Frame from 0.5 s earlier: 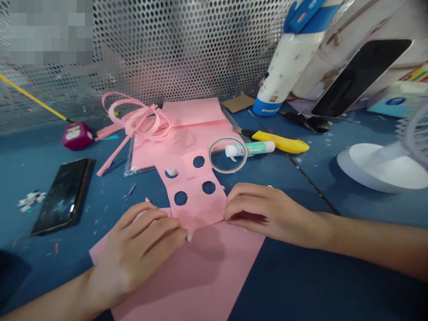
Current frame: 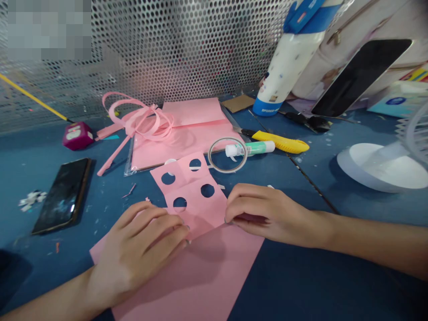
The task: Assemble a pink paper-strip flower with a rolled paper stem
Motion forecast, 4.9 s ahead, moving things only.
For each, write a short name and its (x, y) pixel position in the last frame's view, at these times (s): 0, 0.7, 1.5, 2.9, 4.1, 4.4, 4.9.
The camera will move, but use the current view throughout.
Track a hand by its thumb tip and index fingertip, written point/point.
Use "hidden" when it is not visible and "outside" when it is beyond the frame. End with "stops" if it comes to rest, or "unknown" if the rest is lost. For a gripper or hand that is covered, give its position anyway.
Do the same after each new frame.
left hand: (177, 232)/(185, 231) (183, 235)/(183, 235) (174, 240)/(182, 243) (198, 287)/(220, 259) (198, 284)/(219, 244) (189, 278)/(212, 247) (168, 289)/(197, 250)
right hand: (233, 216)/(229, 225) (230, 213)/(226, 218) (233, 221)/(227, 227) (226, 212)/(220, 216) (230, 213)/(217, 214) (228, 213)/(217, 215) (229, 230)/(208, 218)

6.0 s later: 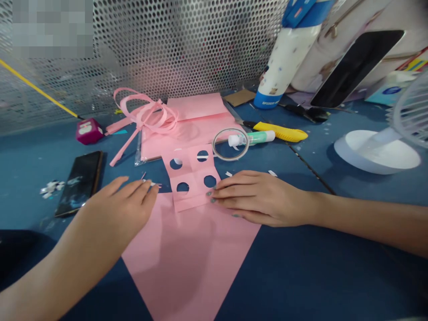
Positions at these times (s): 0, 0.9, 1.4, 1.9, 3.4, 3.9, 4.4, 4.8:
pink paper piece with round holes: (193, 177) (192, 173) (195, 169) (196, 162) (245, 247) (248, 233) (242, 223) (243, 215)
short pink paper strip: hidden hidden hidden hidden hidden hidden (204, 200) (210, 209)
left hand: (134, 203)/(155, 196) (183, 233)/(191, 214) (192, 235)/(215, 205) (221, 203)/(230, 185) (208, 197)/(202, 213) (208, 198)/(205, 209) (212, 198)/(204, 210) (218, 209)/(212, 211)
right hand: (234, 213)/(217, 206) (234, 207)/(223, 204) (243, 176)/(220, 179) (244, 174)/(223, 173) (219, 196)/(236, 208) (214, 183)/(227, 196) (218, 173)/(238, 185) (222, 166)/(242, 178)

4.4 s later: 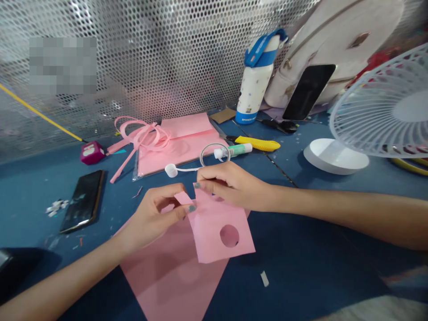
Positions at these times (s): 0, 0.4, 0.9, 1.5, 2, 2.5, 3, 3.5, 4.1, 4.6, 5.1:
pink paper piece with round holes: (222, 225) (223, 218) (221, 211) (223, 193) (237, 158) (225, 125) (233, 135) stops
short pink paper strip: (189, 207) (194, 213) (193, 208) (180, 195) (179, 195) (181, 197) (193, 210) (197, 201) (193, 199) (200, 232) (203, 232)
left hand: (195, 205)/(190, 215) (200, 214)/(196, 215) (201, 214)/(201, 214) (194, 206)/(191, 215) (187, 197)/(183, 209) (182, 188)/(179, 211) (183, 208)/(176, 219) (188, 205)/(187, 208) (186, 198)/(188, 192) (190, 204)/(198, 203) (190, 209)/(197, 203)
right hand: (199, 183)/(215, 192) (202, 178)/(218, 187) (202, 172)/(217, 183) (206, 154)/(216, 167) (222, 123)/(233, 134) (216, 146)/(217, 149) (202, 193)/(203, 197) (217, 178)/(219, 187) (210, 214)/(209, 217) (209, 202)/(205, 208) (209, 205)/(206, 211)

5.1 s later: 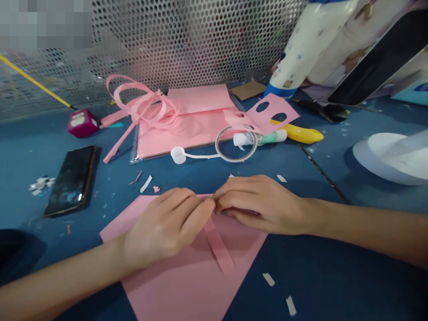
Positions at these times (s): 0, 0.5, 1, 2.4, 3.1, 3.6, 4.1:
short pink paper strip: (218, 243) (214, 241) (227, 232) (212, 231) (211, 237) (205, 240) (216, 241)
left hand: (202, 211)/(212, 203) (202, 205)/(206, 206) (208, 197)/(209, 200) (207, 201)/(213, 203) (209, 210)/(214, 212) (207, 223)/(215, 227) (217, 218)/(216, 208)
right hand: (226, 206)/(220, 213) (226, 207)/(219, 214) (217, 202)/(229, 212) (223, 207)/(234, 218) (217, 213)/(226, 217) (217, 209)/(222, 217) (219, 208)/(229, 213)

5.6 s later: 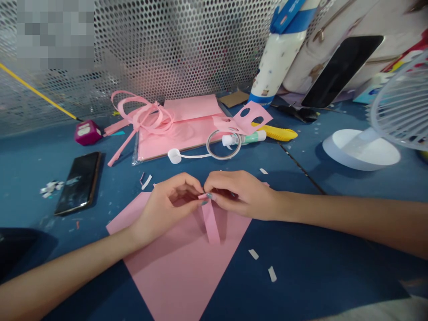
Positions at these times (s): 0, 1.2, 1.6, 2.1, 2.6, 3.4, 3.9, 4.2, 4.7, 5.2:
short pink paper strip: (210, 219) (200, 221) (217, 222) (219, 211) (220, 208) (215, 200) (210, 199) (210, 201) (208, 203) (205, 203)
left hand: (206, 200)/(204, 194) (204, 201)/(202, 203) (205, 206)/(205, 203) (203, 200)/(203, 199) (210, 210)/(202, 200) (206, 201)/(203, 195) (203, 197)/(203, 199) (206, 202)/(203, 206) (205, 201)/(207, 200) (205, 202)/(201, 200)
right hand: (212, 194)/(211, 200) (205, 203)/(213, 204) (209, 204)/(215, 201) (208, 201)/(209, 197) (208, 200)/(208, 200) (211, 204)/(217, 204) (215, 198)/(216, 202) (218, 200)/(218, 204) (218, 203)/(220, 207) (212, 202)/(210, 203)

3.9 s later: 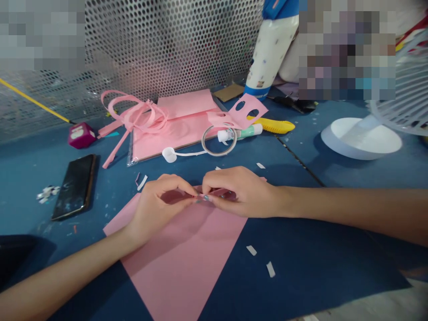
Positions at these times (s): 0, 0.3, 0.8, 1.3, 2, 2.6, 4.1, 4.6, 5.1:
short pink paper strip: (205, 197) (205, 200) (203, 202) (201, 202) (203, 204) (203, 202) (213, 212) (209, 212) (204, 209)
left hand: (198, 196)/(198, 198) (201, 201)/(198, 205) (200, 200)/(202, 199) (200, 201)/(196, 199) (197, 202)/(194, 206) (207, 206)/(196, 194) (202, 201)/(194, 197) (196, 197)/(197, 200) (194, 195)/(195, 197)
right hand: (210, 196)/(211, 200) (214, 198)/(214, 203) (214, 201)/(216, 205) (208, 201)/(206, 201) (203, 203)/(204, 200) (203, 195)/(203, 198) (203, 198)/(200, 201) (204, 191)/(200, 194) (205, 194)/(202, 188)

